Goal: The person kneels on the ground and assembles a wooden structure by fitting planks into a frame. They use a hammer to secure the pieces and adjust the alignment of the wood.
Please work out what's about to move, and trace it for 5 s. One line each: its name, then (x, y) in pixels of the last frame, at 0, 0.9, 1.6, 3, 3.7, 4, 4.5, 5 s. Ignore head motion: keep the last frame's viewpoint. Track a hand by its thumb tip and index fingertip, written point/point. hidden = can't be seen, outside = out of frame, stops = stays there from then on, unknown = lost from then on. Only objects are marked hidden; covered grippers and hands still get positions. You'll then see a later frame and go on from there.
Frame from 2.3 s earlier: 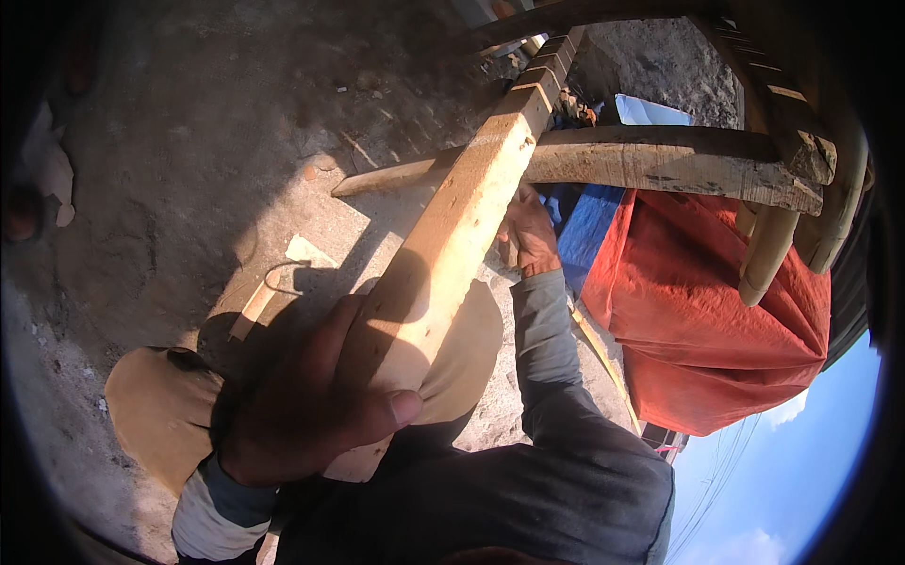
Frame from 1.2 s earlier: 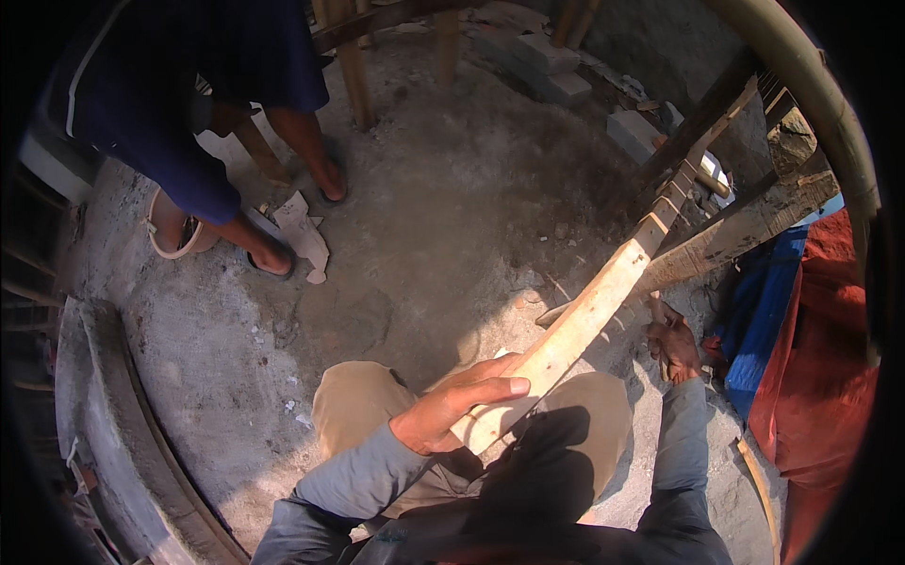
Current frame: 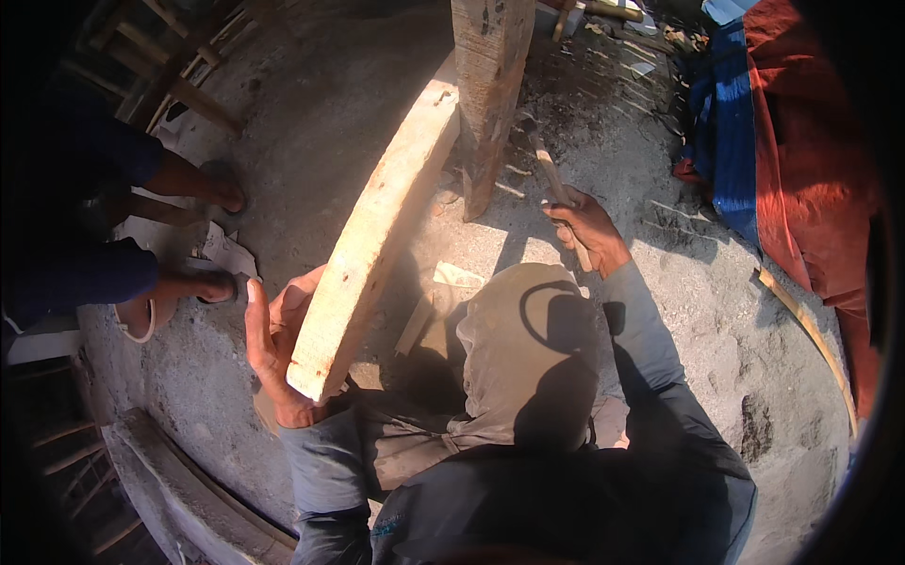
long pale wooden plank: (417, 148) (416, 127) (422, 119) (432, 113) (404, 144) (408, 141) (425, 116) (393, 130)
wooden-handled hatchet hammer: (556, 186) (539, 51) (554, 1) (532, 110) (537, 212) (553, 210) (614, 188) (549, 176)
left hand: (237, 296)/(322, 267) (310, 329)/(323, 296) (324, 320)/(334, 281) (306, 309)/(331, 276) (295, 364)/(319, 307) (314, 367)/(330, 305) (376, 349)/(340, 297) (359, 341)/(328, 292)
right hand: (548, 209)/(549, 202) (522, 42)/(519, 41) (547, 24)/(542, 20) (525, 114)/(523, 104) (529, 251)/(536, 234) (545, 248)/(546, 233) (588, 254)/(607, 226) (534, 239)/(555, 203)

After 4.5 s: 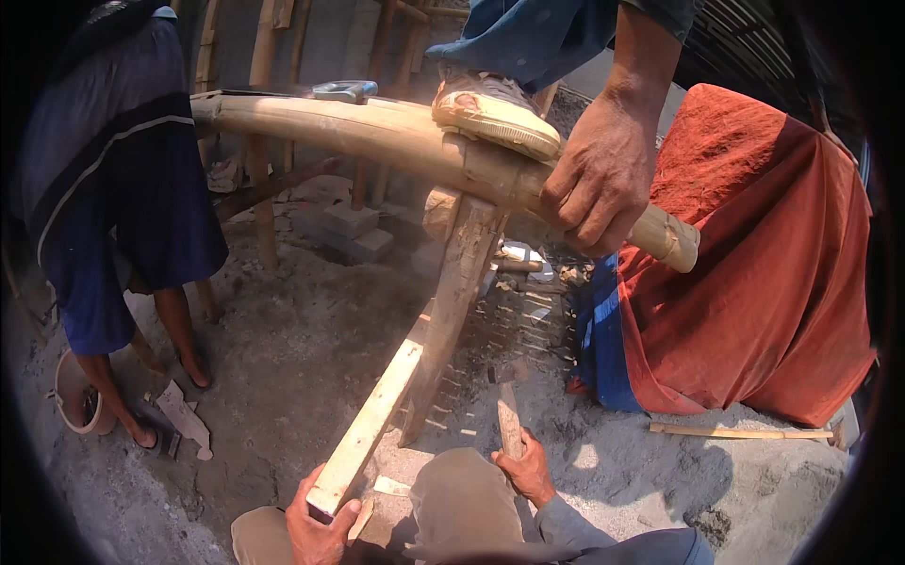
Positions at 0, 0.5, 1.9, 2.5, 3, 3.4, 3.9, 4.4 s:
long pale wooden plank: (403, 364) (385, 369) (395, 374) (393, 367) (399, 368) (393, 368) (394, 369) (385, 404)
wooden-handled hatchet hammer: (508, 410) (465, 407) (522, 467) (495, 460) (505, 460) (573, 445) (449, 536) (389, 561)
left hand: (357, 503)/(328, 467) (341, 498)/(316, 464) (368, 468)/(365, 444) (367, 474)/(369, 449) (358, 463)/(363, 438) (342, 453)/(374, 455) (358, 425)/(396, 438) (356, 424)/(400, 439)
right hand: (494, 453)/(506, 436) (457, 447)/(469, 425) (509, 487)/(504, 486) (492, 469)/(480, 473) (506, 468)/(493, 474) (552, 461)/(557, 452) (480, 552)/(478, 523) (452, 563)/(446, 549)

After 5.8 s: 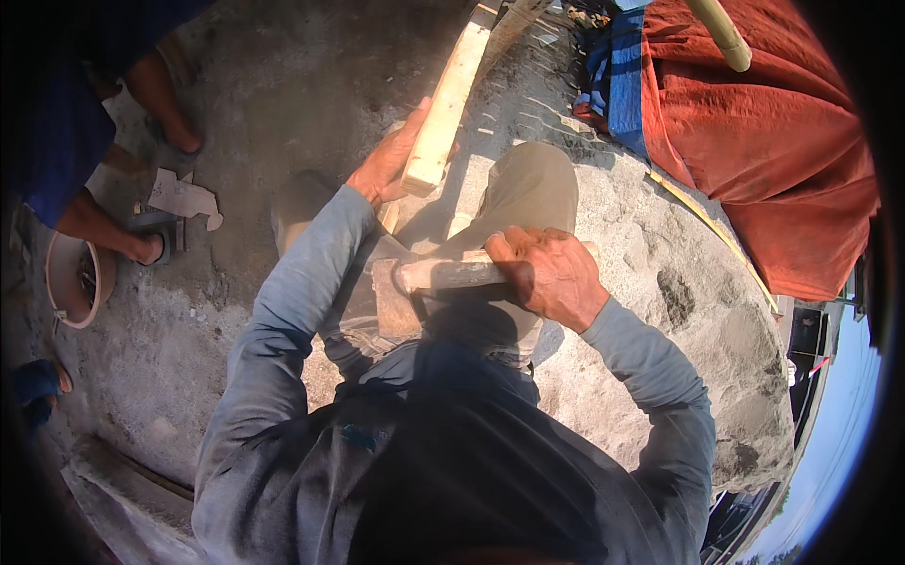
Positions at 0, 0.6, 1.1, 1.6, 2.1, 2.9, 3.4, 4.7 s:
long pale wooden plank: (467, 49) (472, 44) (460, 51) (454, 48) (438, 47) (476, 44) (477, 43) (458, 54)
wooden-handled hatchet hammer: (450, 274) (441, 247) (567, 124) (541, 121) (610, 124) (601, 126) (570, 110) (529, 88)
left hand: (426, 99)/(463, 118) (420, 101)/(457, 122) (405, 101)/(440, 122) (410, 89)/(407, 113) (426, 140)/(392, 120) (460, 133)/(426, 118) (471, 124)/(434, 113) (473, 195)/(426, 141)
right hand: (507, 264)/(504, 248) (505, 259)/(506, 234) (537, 171)/(526, 161) (545, 160)/(516, 149) (615, 155)/(585, 134) (579, 144)/(563, 124) (546, 124)/(533, 105) (531, 104)/(513, 103)

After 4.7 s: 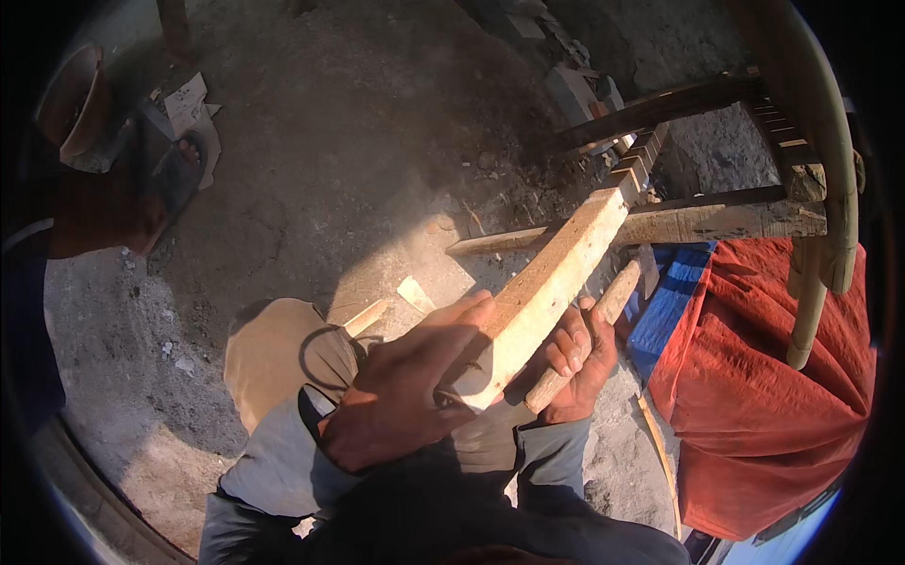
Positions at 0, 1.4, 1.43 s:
wooden-handled hatchet hammer: (615, 297) (638, 340) (633, 335)
left hand: (490, 402)/(482, 305) (476, 380)/(460, 315) (472, 380)/(453, 313)
right hand: (603, 313)/(589, 303) (633, 352)/(625, 341) (625, 351)/(617, 342)

